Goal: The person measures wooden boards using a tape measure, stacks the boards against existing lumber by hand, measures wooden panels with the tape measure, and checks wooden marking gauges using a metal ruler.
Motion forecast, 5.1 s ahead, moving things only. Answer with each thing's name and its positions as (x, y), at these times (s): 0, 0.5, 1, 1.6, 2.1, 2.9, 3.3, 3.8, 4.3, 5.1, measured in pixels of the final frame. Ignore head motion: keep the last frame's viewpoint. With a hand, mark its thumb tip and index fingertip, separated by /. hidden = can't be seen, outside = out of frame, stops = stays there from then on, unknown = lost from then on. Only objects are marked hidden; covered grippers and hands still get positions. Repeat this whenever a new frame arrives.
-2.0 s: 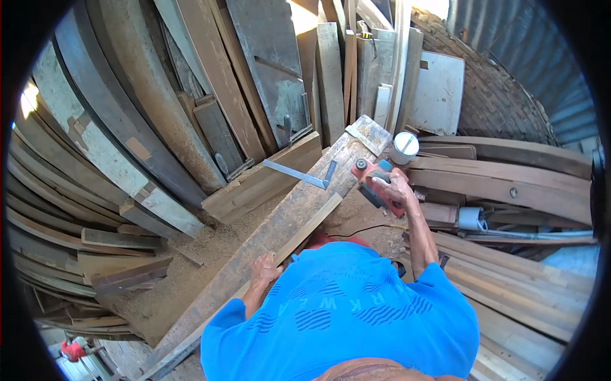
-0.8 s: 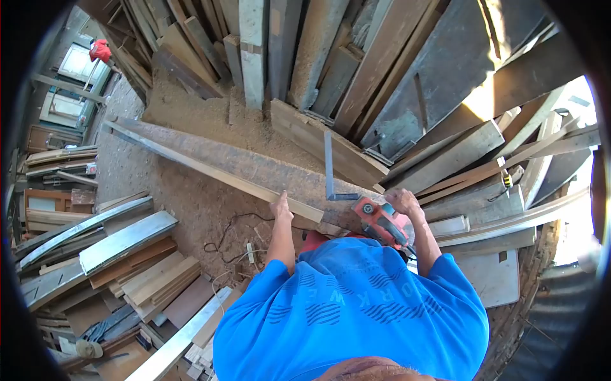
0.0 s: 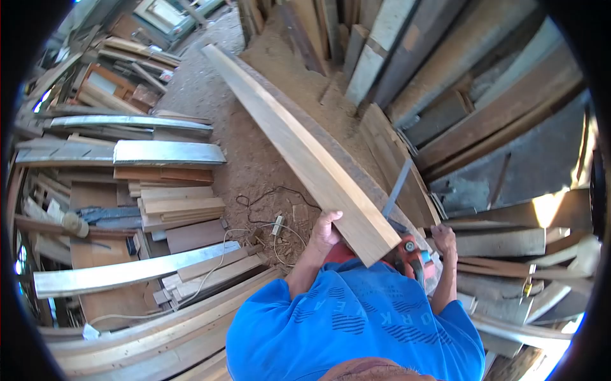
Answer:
long pale wooden board: (291, 143) (305, 125) (295, 125) (371, 155) (386, 157) (329, 141) (303, 150) (232, 192) (220, 207) (219, 219)
yellow and black tape measure: (528, 288) (528, 288) (531, 288) (535, 288) (531, 286) (523, 294) (502, 283) (371, 195) (271, 201) (246, 248)
left hand: (339, 213)/(345, 196) (282, 152)/(312, 117) (232, 141)/(260, 101) (349, 149)/(396, 134) (374, 173)/(398, 148) (337, 190)/(370, 176) (316, 203)/(357, 189) (245, 245)/(282, 232) (250, 275)/(266, 260) (231, 257)/(233, 252)
right hand: (434, 227)/(436, 230) (460, 220)/(459, 224) (539, 278)/(544, 288) (539, 283)/(542, 295) (533, 280)/(533, 293) (524, 287)/(526, 290) (501, 279)/(506, 279) (375, 187)/(366, 183) (255, 198)/(255, 192) (224, 271)/(217, 243)

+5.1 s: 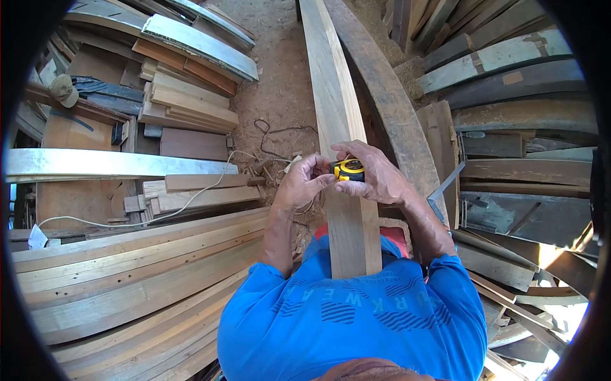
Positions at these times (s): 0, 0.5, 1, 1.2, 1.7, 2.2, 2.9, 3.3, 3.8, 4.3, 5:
long pale wooden board: (339, 119) (339, 127) (343, 124) (343, 125) (345, 136) (346, 141) (346, 123) (345, 99) (383, 94) (383, 106) (379, 103)
yellow and black tape measure: (349, 170) (403, 148) (406, 147) (407, 147) (407, 176) (416, 179) (413, 179) (408, 201) (430, 217) (414, 227) (408, 205)
left hand: (333, 174)/(332, 169) (318, 146)/(316, 148) (319, 145)/(317, 148) (320, 146)/(319, 148) (313, 171)/(327, 168) (327, 187)/(333, 180) (319, 176)/(338, 169) (330, 167)/(377, 163) (386, 162)/(401, 166) (405, 177)/(384, 169) (391, 189)/(387, 187)
right hand: (341, 189)/(339, 148) (403, 158)/(392, 136) (407, 156)/(395, 135) (407, 155)/(397, 135) (409, 182)/(399, 171) (416, 186)/(407, 171) (415, 185)/(406, 174) (412, 197)/(406, 185) (430, 210)/(421, 207) (407, 231)/(414, 221) (403, 204)/(413, 199)

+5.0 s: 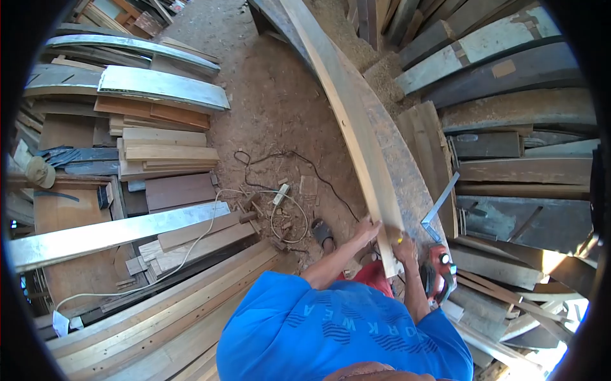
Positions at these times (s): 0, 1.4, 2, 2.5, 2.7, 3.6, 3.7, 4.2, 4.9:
long pale wooden board: (355, 129) (319, 53) (340, 72) stops
yellow and black tape measure: (399, 240) (369, 165) (306, 83) (259, 47) (255, 34) outside outside outside outside
left hand: (380, 221)/(377, 218) (267, 195)/(267, 199) (278, 96)/(281, 99) (253, 49)/(253, 51) (235, 38)/(236, 40) (257, 10)/(257, 13) (263, 8)/(263, 10) outside outside
right hand: (394, 242)/(404, 232) (356, 153)/(363, 159) (297, 72)/(303, 74) (251, 46)/(255, 43) (248, 34)/(251, 34) outside outside outside outside

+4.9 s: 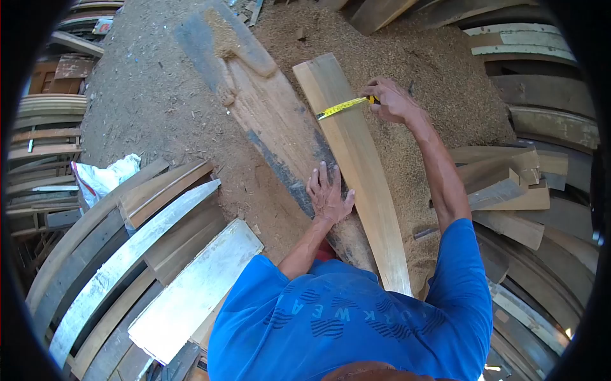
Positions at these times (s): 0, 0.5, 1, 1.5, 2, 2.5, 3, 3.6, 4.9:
long pale wooden board: (374, 200) (374, 200) (374, 200) (374, 200) (374, 200) (374, 225) (404, 284) (395, 279) (401, 315)
yellow and black tape measure: (372, 99) (375, 99) (376, 99) (375, 102) (370, 110) (420, 256) (368, 272) (337, 228) (336, 231)
left hand: (351, 192)/(335, 168) (353, 190)/(337, 167) (314, 124)/(310, 125) (315, 117)/(313, 121) (313, 119)/(309, 117) (384, 203)/(387, 177) (371, 270)/(373, 257) (355, 241)/(357, 227) (402, 259)/(388, 247)
right hand: (375, 107)/(364, 93) (375, 108)/(363, 96) (376, 106)/(365, 92) (377, 109)/(364, 96) (374, 118)/(365, 99) (410, 253)/(421, 242) (395, 287)/(405, 272) (394, 287)/(405, 275) (407, 316)/(416, 310)

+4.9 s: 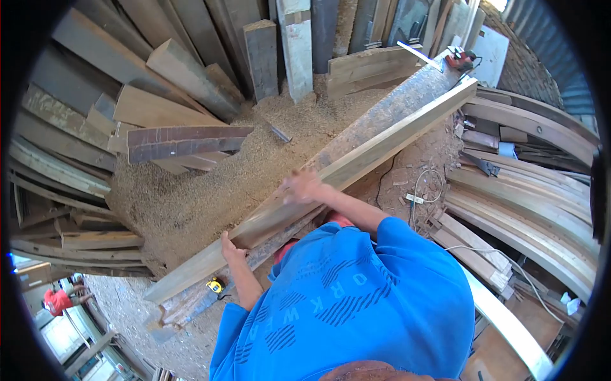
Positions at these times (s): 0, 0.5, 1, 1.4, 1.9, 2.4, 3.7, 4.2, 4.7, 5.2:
long pale wooden board: (320, 186) (325, 188) (314, 207) (311, 212) (260, 255) (239, 337) (506, 214) (535, 154) (536, 142) (545, 141)
left hand: (224, 230)/(230, 235) (226, 237)/(228, 238) (230, 249)/(231, 246) (236, 260)/(231, 256) (167, 311)/(158, 294) unknown
right hand: (290, 200)/(291, 180) (379, 135)/(395, 146) (387, 146)/(391, 152) (389, 165)/(389, 162) (375, 198)/(358, 186) (346, 232)/(323, 221) (497, 263)/(512, 233) (530, 231)/(535, 207) (548, 166)/(548, 152) (549, 155)/(547, 146)

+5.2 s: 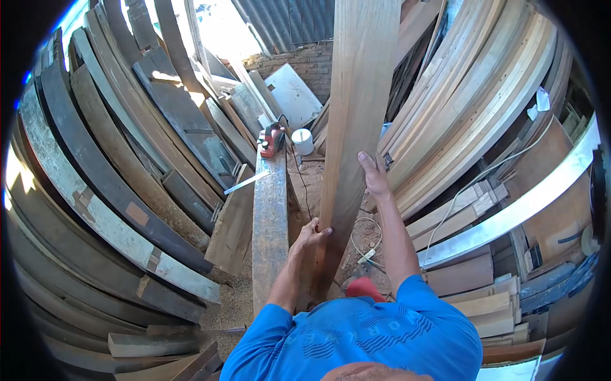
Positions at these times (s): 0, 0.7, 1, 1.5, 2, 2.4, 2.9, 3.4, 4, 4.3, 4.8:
long pale wooden board: (355, 133) (365, 115) (369, 146) (351, 213) (331, 209) (339, 203) (371, 239) (402, 233) (433, 219) (440, 194) (443, 113)
left hand: (330, 230)/(323, 226) (337, 235)/(330, 227) (339, 250)/(333, 239) (304, 308)/(301, 304) (304, 311)/(301, 307) (302, 280)/(296, 275) (302, 299)/(298, 296) (349, 270)/(337, 242) (374, 253)/(367, 249) (380, 230)/(377, 230) (400, 135)/(397, 142)
right hand: (362, 153)/(356, 142) (372, 151)/(366, 141) (380, 167)/(377, 156) (372, 180)/(366, 169) (347, 167)/(352, 157) (374, 165)/(360, 152) (382, 190)/(381, 199) (408, 184)/(390, 179) (479, 212)/(481, 191) (472, 192)/(478, 177) (478, 96)/(486, 86)

